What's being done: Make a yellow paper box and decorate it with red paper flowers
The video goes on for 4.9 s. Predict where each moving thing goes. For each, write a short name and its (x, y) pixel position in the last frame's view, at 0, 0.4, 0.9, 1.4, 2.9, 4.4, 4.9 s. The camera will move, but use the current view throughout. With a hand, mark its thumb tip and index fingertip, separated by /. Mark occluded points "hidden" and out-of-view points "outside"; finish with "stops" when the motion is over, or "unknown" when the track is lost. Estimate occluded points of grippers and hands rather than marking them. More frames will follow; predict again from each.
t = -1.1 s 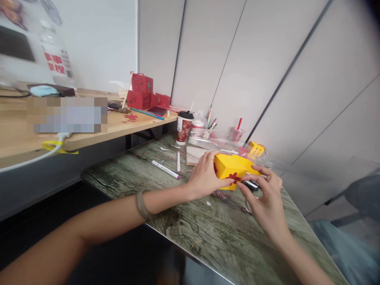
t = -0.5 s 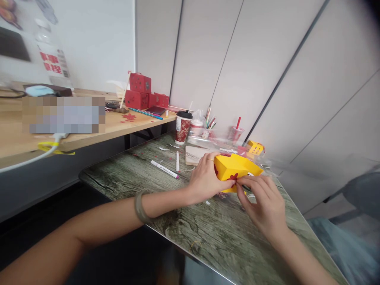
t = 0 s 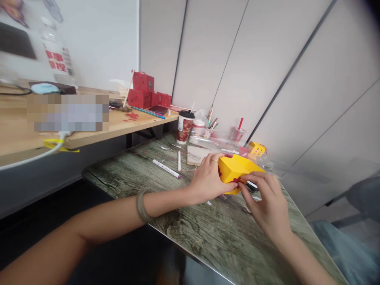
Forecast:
yellow paper box: (232, 173) (232, 176) (233, 187) (232, 188) (230, 188) (234, 178) (239, 177)
left hand: (238, 185)/(227, 155) (238, 185)/(227, 156) (240, 193)/(233, 161) (241, 182)/(230, 167) (239, 178)/(231, 167) (237, 176)/(226, 161) (235, 169)/(227, 159)
right hand: (242, 185)/(241, 178) (242, 190)/(239, 188) (244, 192)/(243, 180) (240, 191)/(236, 183) (239, 193)/(234, 186) (244, 191)/(241, 187) (248, 193)/(256, 184)

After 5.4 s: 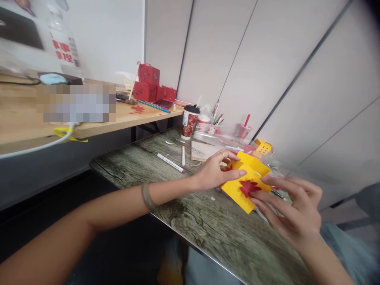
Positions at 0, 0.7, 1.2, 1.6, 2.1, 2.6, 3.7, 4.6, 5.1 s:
yellow paper box: (243, 185) (238, 192) (233, 199) (231, 199) (233, 200) (232, 202) (240, 185) (221, 174) (229, 178)
left hand: (246, 174)/(241, 162) (246, 175)/(243, 171) (243, 184)/(245, 181) (241, 185)/(243, 182) (244, 188)/(245, 183) (247, 190)/(246, 185) (243, 168)/(241, 163) (217, 154)/(223, 150) (217, 142)/(221, 150)
right hand: (255, 195)/(255, 193) (252, 200)/(249, 198) (246, 214)/(239, 205) (245, 211)/(237, 207) (246, 204)/(239, 193) (243, 200)/(238, 199) (271, 188)/(278, 168) (240, 188)/(249, 168) (253, 177)/(248, 169)

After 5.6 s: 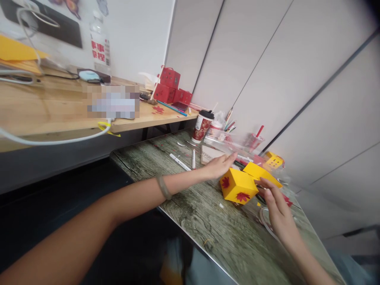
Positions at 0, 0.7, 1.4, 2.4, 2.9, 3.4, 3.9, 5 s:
yellow paper box: (238, 187) (240, 227) (243, 199) stops
red paper flower: (158, 109) (158, 109) hidden (239, 151) (258, 167) (247, 163) (242, 155) (256, 181)
roll of white tape: (268, 221) (268, 221) (268, 221) (268, 221) (268, 221) (268, 221) (293, 206) (331, 201)
right hand: (266, 190)/(260, 180) (242, 237)/(241, 202) (276, 209)/(266, 192) (280, 201)/(275, 191) (290, 183)/(281, 181) unknown

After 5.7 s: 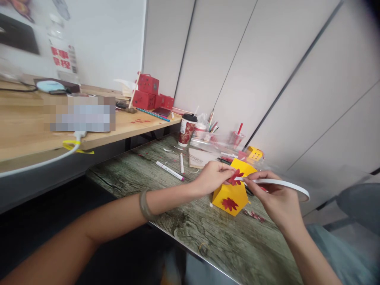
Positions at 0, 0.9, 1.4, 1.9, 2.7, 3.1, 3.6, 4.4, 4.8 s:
red paper flower: (236, 177) (238, 180) (236, 181) (235, 177) (229, 167) (233, 167) (237, 173) (241, 181) (244, 181)
roll of white tape: (283, 188) (281, 188) (279, 190) (275, 199) (299, 185) (292, 187) (250, 203) stops
left hand: (237, 173)/(241, 175) (239, 179)/(242, 177) (237, 180)/(240, 178) (236, 177)/(238, 174) (228, 166)/(232, 162) (231, 171)/(231, 162) (236, 175)/(238, 168) (240, 181)/(241, 175) (242, 180)/(243, 180)
right hand: (245, 179)/(250, 181) (245, 179)/(248, 180) (242, 180)/(246, 181) (241, 185)/(239, 183) (285, 172)/(276, 172) (269, 177)/(269, 188) unknown

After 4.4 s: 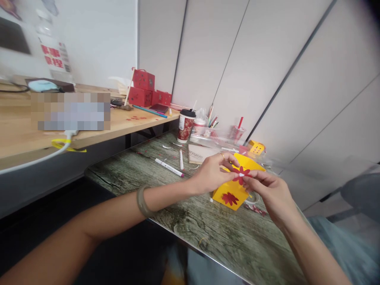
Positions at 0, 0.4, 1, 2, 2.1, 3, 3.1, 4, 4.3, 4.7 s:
yellow paper box: (230, 192) (230, 192) (230, 192) (230, 192) (230, 192) (230, 192) (230, 192) (230, 188) (219, 185) (215, 182)
red paper flower: (241, 175) (244, 174) (242, 177) (240, 175) (241, 176) (240, 173) (242, 172) (256, 170) (253, 172) (249, 169)
left hand: (239, 175)/(240, 169) (241, 174)/(243, 174) (241, 177)/(241, 174) (239, 174)/(240, 173) (240, 174)/(241, 173) (232, 166)/(233, 167) (229, 161)/(230, 163) (228, 187)/(236, 168) (227, 162)/(224, 161) (229, 185)/(231, 168)
right hand: (242, 178)/(241, 176) (242, 176)/(242, 177) (241, 178)/(242, 179) (240, 178)/(240, 179) (240, 178)/(240, 178) (240, 176)/(242, 176) (243, 175)/(245, 175) (256, 169)/(253, 168) (252, 170)/(250, 172) (252, 172)/(250, 170)

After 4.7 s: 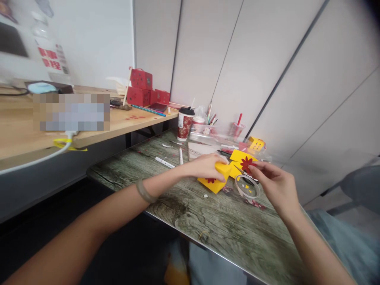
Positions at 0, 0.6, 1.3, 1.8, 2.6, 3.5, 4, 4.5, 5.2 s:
yellow paper box: (214, 177) (232, 174) (231, 175) (231, 175) (235, 173) (222, 177) (222, 177) (223, 170) (227, 168)
red paper flower: (248, 165) (244, 170) (241, 171) (241, 172) (241, 172) (223, 179) (224, 179) (227, 173) (231, 175)
left hand: (229, 180)/(230, 164) (231, 170)/(244, 157) (230, 171)/(246, 157) (232, 171)/(247, 157) (225, 168)/(245, 154) (220, 181)/(230, 170) (223, 179)/(229, 169) (224, 177)/(225, 157) (233, 178)/(227, 154)
right hand: (251, 167)/(249, 166) (250, 182)/(245, 173) (250, 183)/(245, 173) (251, 181)/(243, 171) (264, 178)/(257, 157) (228, 184)/(230, 171) (228, 183)/(231, 171) (232, 180)/(230, 172) (235, 174)/(237, 172)

